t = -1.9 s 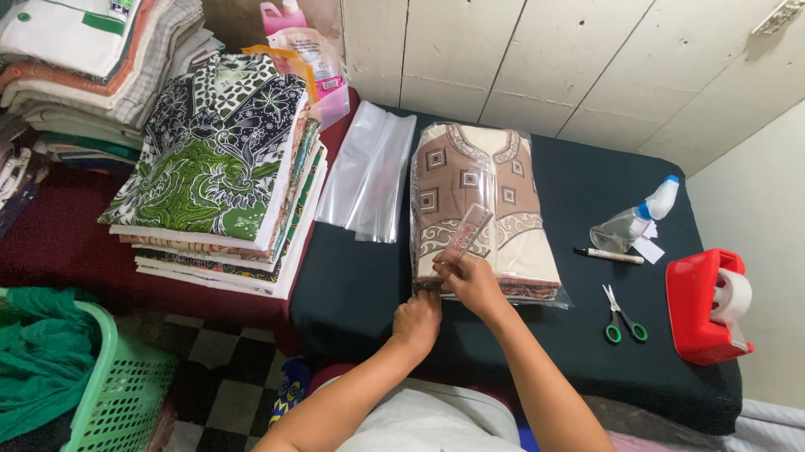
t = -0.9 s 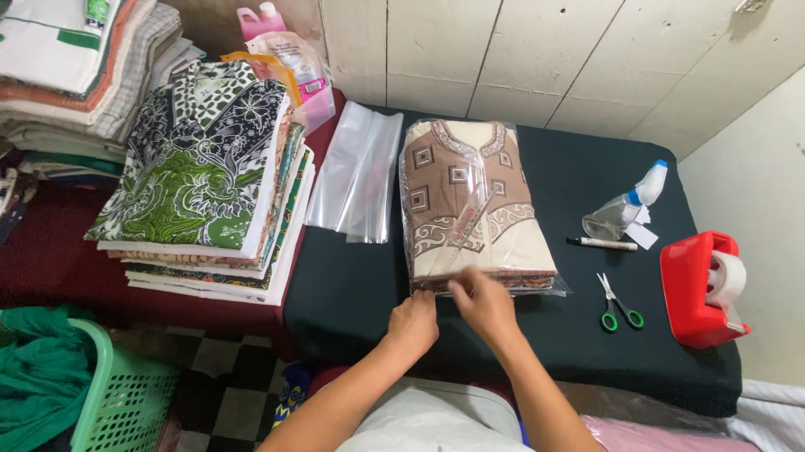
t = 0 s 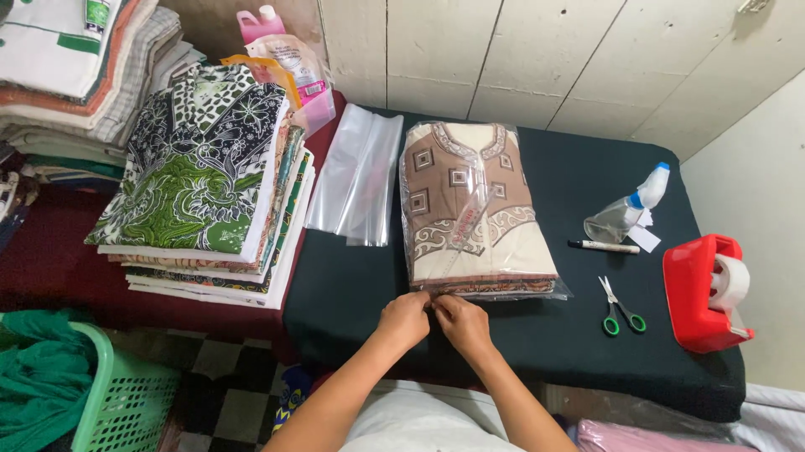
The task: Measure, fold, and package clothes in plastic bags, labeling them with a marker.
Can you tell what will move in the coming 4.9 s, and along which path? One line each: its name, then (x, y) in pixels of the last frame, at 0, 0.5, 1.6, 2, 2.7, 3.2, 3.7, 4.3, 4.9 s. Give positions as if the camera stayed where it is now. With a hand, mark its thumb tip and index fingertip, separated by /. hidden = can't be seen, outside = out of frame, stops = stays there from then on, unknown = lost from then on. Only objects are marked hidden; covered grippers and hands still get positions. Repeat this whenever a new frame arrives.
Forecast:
clear plastic ruler: (463, 227) (463, 236) (425, 241) (428, 246) (427, 258) (428, 260) (423, 260) (413, 265) (410, 264)
left hand: (419, 307)/(425, 304) (444, 276)/(442, 254) (431, 275)/(429, 268) (425, 299)/(441, 272) (433, 311)/(443, 283) (430, 297)/(441, 279) (429, 296)/(440, 281) (429, 300)/(437, 283) (428, 300)/(435, 284)
right hand: (437, 307)/(436, 302) (434, 306)/(436, 303) (437, 304)/(442, 307) (439, 306)/(444, 304) (438, 305)/(445, 306) (438, 304)/(444, 304) (504, 296)/(508, 300) (743, 315)/(734, 320) (735, 316)/(727, 315)

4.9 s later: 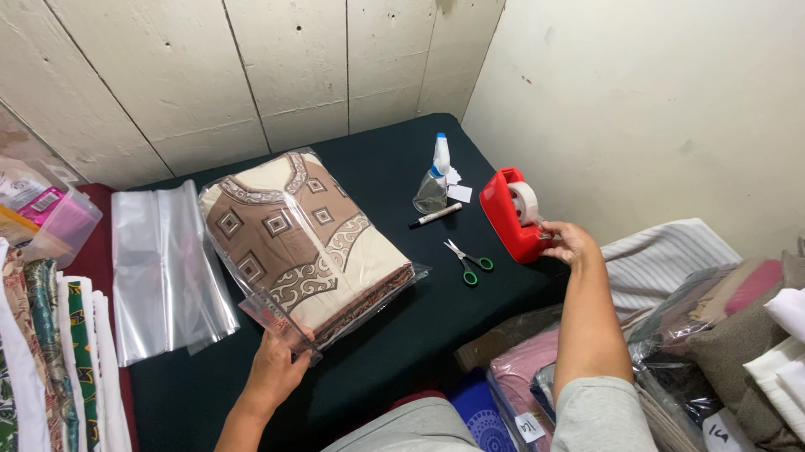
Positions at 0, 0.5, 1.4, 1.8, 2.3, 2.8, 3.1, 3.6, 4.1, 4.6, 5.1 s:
clear plastic ruler: (278, 325) (277, 324) (279, 317) (298, 309) (296, 300) (296, 298) (291, 291) (289, 304) stops
left hand: (310, 354)/(308, 335) (310, 353)/(307, 335) (310, 353)/(309, 335) (313, 348)/(317, 328) (309, 344)/(311, 321) (310, 348)/(307, 317) (310, 341)/(301, 316) (302, 345)/(297, 328) stops
right hand: (544, 223)/(540, 224) (551, 233)/(549, 232) (545, 245)/(546, 245) (456, 282)/(454, 276) (322, 364)/(327, 351) (317, 351)/(321, 344) (320, 354)/(325, 347) (320, 350)/(325, 346) (322, 348)/(327, 343) (320, 347)/(325, 343) (321, 344)/(332, 341)

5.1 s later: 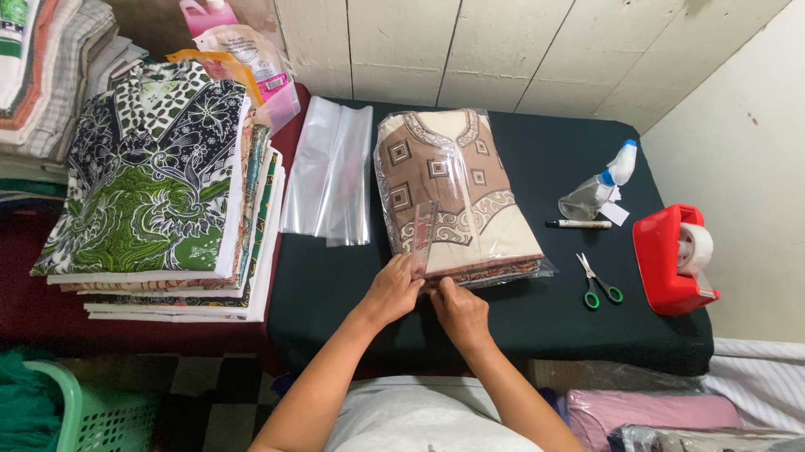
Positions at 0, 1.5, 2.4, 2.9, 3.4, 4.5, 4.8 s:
clear plastic ruler: (421, 240) (387, 193) (521, 222) (544, 226) (547, 223) (535, 222) (534, 221)
left hand: (422, 283)/(422, 268) (417, 251)/(412, 236) (532, 270)/(532, 266) (539, 253)/(540, 249) (538, 254)/(538, 250) (523, 277)/(526, 241) (520, 274)/(523, 243)
right hand: (433, 289)/(444, 292) (445, 296)/(461, 304) (532, 274)/(539, 253) (536, 273)/(537, 269) (532, 277)/(535, 275) (496, 295)/(515, 273) (513, 301)/(520, 283)

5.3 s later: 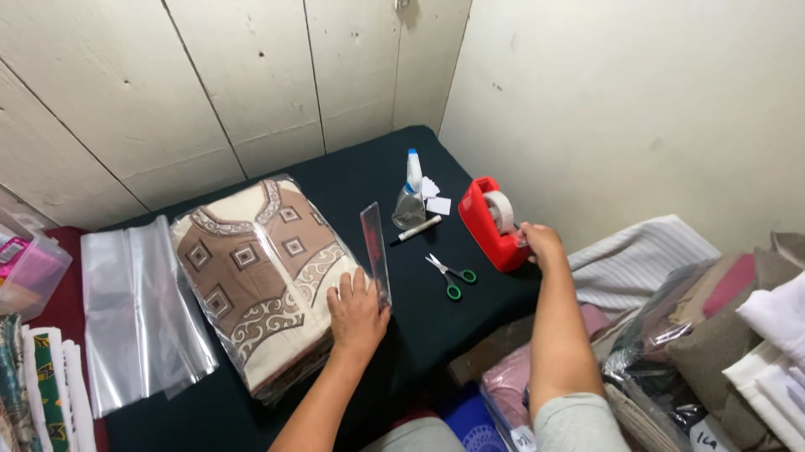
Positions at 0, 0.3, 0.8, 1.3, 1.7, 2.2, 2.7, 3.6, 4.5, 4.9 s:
clear plastic ruler: (377, 256) (378, 257) (376, 257) (377, 256) (377, 255) (373, 253) (373, 254) (374, 256) (381, 273) (380, 272)
brown and cream clothes stack in plastic bag: (267, 285) (265, 288) (260, 289) (260, 288) (269, 281) (275, 275) stops
left hand: (386, 310)/(373, 281) (385, 311)/(373, 282) (383, 312)/(371, 283) (384, 312)/(372, 283) (386, 311)/(375, 280) (387, 307)/(376, 277) (388, 308)/(371, 279) (399, 294)/(380, 273) (396, 290)/(394, 284) (396, 289)/(393, 283)
right hand: (522, 224)/(518, 233) (515, 231)/(516, 235) (528, 235)/(526, 234) (529, 248)/(528, 247) (526, 255)/(528, 255) (428, 308)/(424, 300) (395, 317)/(398, 317) (388, 313)/(392, 317) (387, 319)/(393, 322) (387, 322)/(392, 322)

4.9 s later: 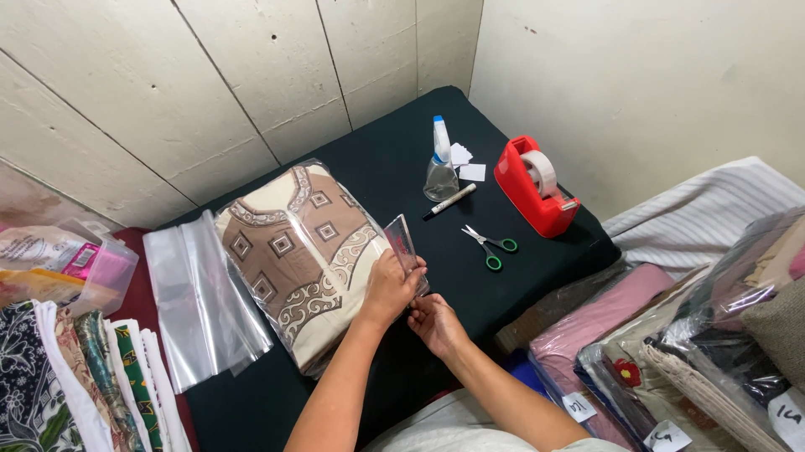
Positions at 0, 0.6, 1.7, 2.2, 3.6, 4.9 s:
right hand: (419, 300)/(425, 301) (420, 300)/(425, 301) (417, 299)/(419, 300) (417, 298)/(419, 301) (411, 315)/(411, 302) (415, 319)/(412, 310)

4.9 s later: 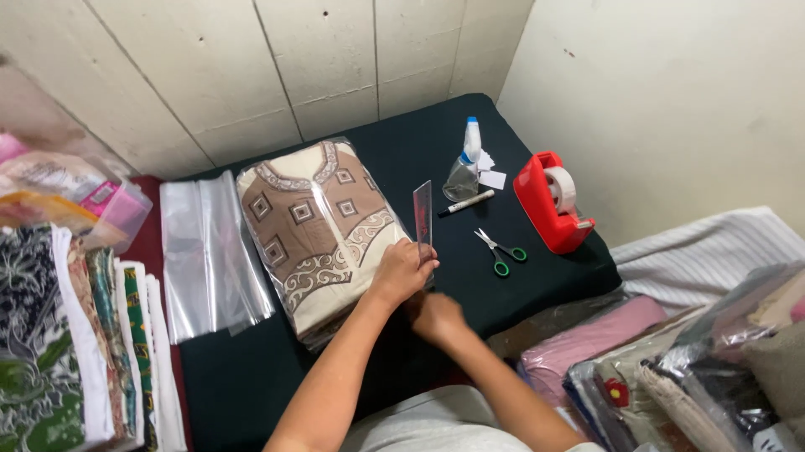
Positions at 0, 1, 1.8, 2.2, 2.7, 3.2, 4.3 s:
clear plastic ruler: (424, 229) (439, 208) (453, 262) stops
brown and cream clothes stack in plastic bag: (323, 240) (324, 247) (325, 247) (320, 246) (330, 256) (344, 282) (357, 283)
left hand: (437, 263)/(432, 261) (456, 268)/(449, 254) (346, 345)/(286, 302) (332, 340)/(284, 307) (323, 347)/(294, 319) (344, 258)/(321, 225) (319, 201)/(309, 188)
right hand: (420, 309)/(418, 301) (453, 288)/(451, 267) (424, 298)/(432, 249) (425, 290)/(421, 253) (437, 311)/(431, 275) (372, 283)/(370, 254) (400, 360)/(400, 357)

